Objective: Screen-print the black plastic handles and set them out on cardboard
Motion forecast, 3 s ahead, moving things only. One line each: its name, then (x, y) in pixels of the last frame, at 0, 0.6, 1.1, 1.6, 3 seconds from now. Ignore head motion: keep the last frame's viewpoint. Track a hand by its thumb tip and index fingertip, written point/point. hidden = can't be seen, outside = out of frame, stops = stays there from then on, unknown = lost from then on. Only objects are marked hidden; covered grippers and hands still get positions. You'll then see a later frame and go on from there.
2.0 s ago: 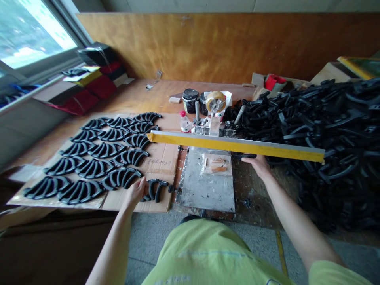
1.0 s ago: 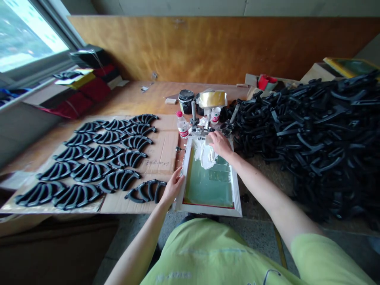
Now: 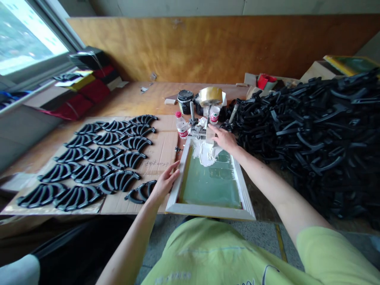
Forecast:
screen-printing frame with green mesh: (210, 177) (226, 138) (229, 138) stops
small wooden squeegee: (210, 135) (212, 123) stops
bunch of black plastic handles: (143, 191) (143, 191) (129, 195) (125, 193) (130, 186)
black plastic handle: (133, 197) (133, 197) (126, 198) hidden (122, 199)
black plastic handle: hidden (212, 162) (157, 189) (156, 185) (159, 183)
left hand: (180, 171)/(180, 165) (177, 149)/(182, 148) (139, 196)/(146, 203) unknown
right hand: (214, 138)/(211, 128) (218, 165)/(216, 162) (160, 203)/(160, 196) (154, 197)/(159, 193) (161, 194)/(157, 189)

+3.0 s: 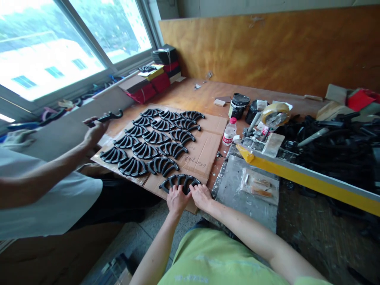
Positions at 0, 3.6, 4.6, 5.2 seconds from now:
screen-printing frame with green mesh: (303, 175) (303, 175) (266, 201) (249, 200)
small wooden squeegee: (273, 144) (273, 144) (273, 144) (267, 169)
bunch of black plastic handles: (180, 183) (219, 124) stops
right hand: (195, 195)/(191, 188) (290, 197)/(290, 192) unknown

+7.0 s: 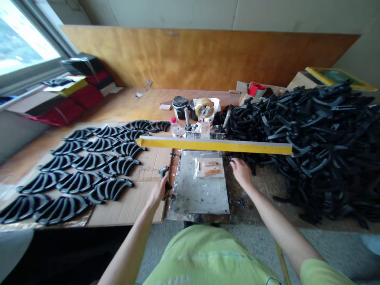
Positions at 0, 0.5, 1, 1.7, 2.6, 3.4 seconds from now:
screen-printing frame with green mesh: (214, 145) (214, 145) (207, 176) (203, 181) (218, 149) (220, 144)
small wooden squeegee: (205, 130) (205, 130) (205, 130) (203, 170) (204, 130) (204, 130)
black plastic handle: (165, 176) (160, 189) stops
black plastic handle: (233, 162) (215, 166) hidden hidden (207, 167) (186, 180)
left hand: (168, 177)/(172, 189) (163, 165)/(164, 171) (167, 163)/(176, 163) (179, 180)/(178, 175) (160, 140)/(172, 141) (191, 183)/(190, 190)
right hand: (229, 167)/(230, 164) (219, 169)/(216, 166) (231, 154)/(226, 152) (210, 168)/(206, 171) (222, 157)/(222, 154) (245, 168)/(244, 166)

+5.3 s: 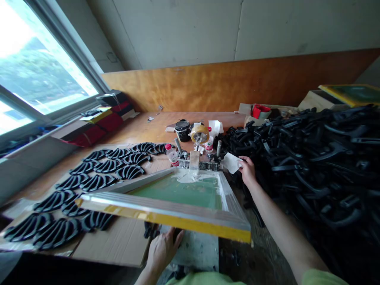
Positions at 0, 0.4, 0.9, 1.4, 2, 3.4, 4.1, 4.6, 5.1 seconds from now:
screen-printing frame with green mesh: (178, 196) (178, 196) (178, 196) (178, 196) (178, 196) (178, 196) (178, 196) (178, 196) (166, 219)
black plastic handle: (176, 233) (174, 230) (173, 234) (176, 231) (172, 234) (173, 232) (253, 202) (198, 200) hidden
white tissue: (232, 163) (221, 216) (174, 233) (189, 241) (178, 230) hidden hidden hidden hidden
left hand: (178, 233)/(175, 236) (169, 242)/(168, 238) (170, 239)/(169, 238) (170, 237)/(169, 237) (170, 238)/(169, 238) (171, 237)/(168, 239) (217, 235)/(218, 228) (159, 223)/(164, 221) (134, 187)/(153, 187)
right hand: (238, 161)/(240, 158) (224, 208)/(227, 206) (176, 237)/(168, 226) (195, 241)/(187, 236) (177, 224)/(178, 222) unknown

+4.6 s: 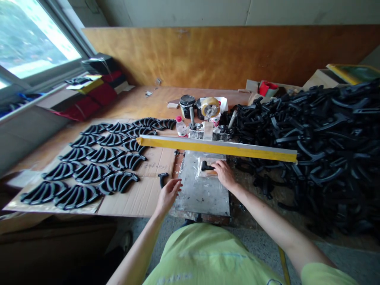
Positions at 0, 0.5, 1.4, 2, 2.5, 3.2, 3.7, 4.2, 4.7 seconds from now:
screen-printing frame with green mesh: (215, 147) (208, 162) (202, 182) (203, 183) (214, 144) (212, 147) (212, 147) (207, 177) (205, 181)
small wooden squeegee: (208, 131) (208, 131) (202, 166) (198, 162) (204, 133) (204, 133) (204, 133) (204, 133) (200, 159)
black plastic handle: (208, 167) hidden hidden hidden (210, 167) (148, 186) (158, 189) (155, 188) (152, 186)
black plastic handle: hidden hidden hidden hidden hidden (240, 165) (220, 166) hidden hidden
left hand: (181, 181)/(182, 181) (163, 145)/(176, 149) (182, 178)/(181, 172) (181, 178)/(180, 171) (168, 138)/(175, 136) (153, 184)/(156, 198) (160, 177)/(161, 178) (166, 160)/(176, 160) (181, 179)/(180, 172)
right hand: (215, 169)/(210, 167) (235, 159)/(229, 156) (210, 166)/(206, 167) (206, 164)/(202, 159) (227, 157)/(227, 153) (240, 170)/(238, 166) (225, 168)/(222, 163) unknown

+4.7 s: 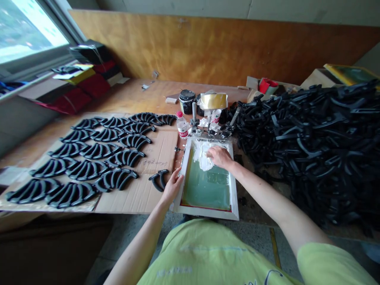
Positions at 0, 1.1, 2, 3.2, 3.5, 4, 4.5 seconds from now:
screen-printing frame with green mesh: (207, 177) (229, 147) (244, 139) (211, 178) (207, 177) stops
small wooden squeegee: (209, 155) (205, 134) (205, 134) (205, 134) (203, 149) (199, 164) (204, 140)
black plastic handle: hidden (212, 164) (147, 186) stops
left hand: (184, 176)/(181, 169) (170, 137)/(178, 136) (151, 185)/(153, 196) (177, 169)/(181, 166) (184, 176)/(181, 168) (183, 176)/(181, 170) (180, 172)/(180, 166)
right hand: (212, 157)/(209, 157) (232, 149)/(231, 146) (239, 161)/(242, 160) (237, 151)/(234, 147) (208, 146)/(206, 143) (212, 163)/(209, 164) (211, 140)/(208, 128)

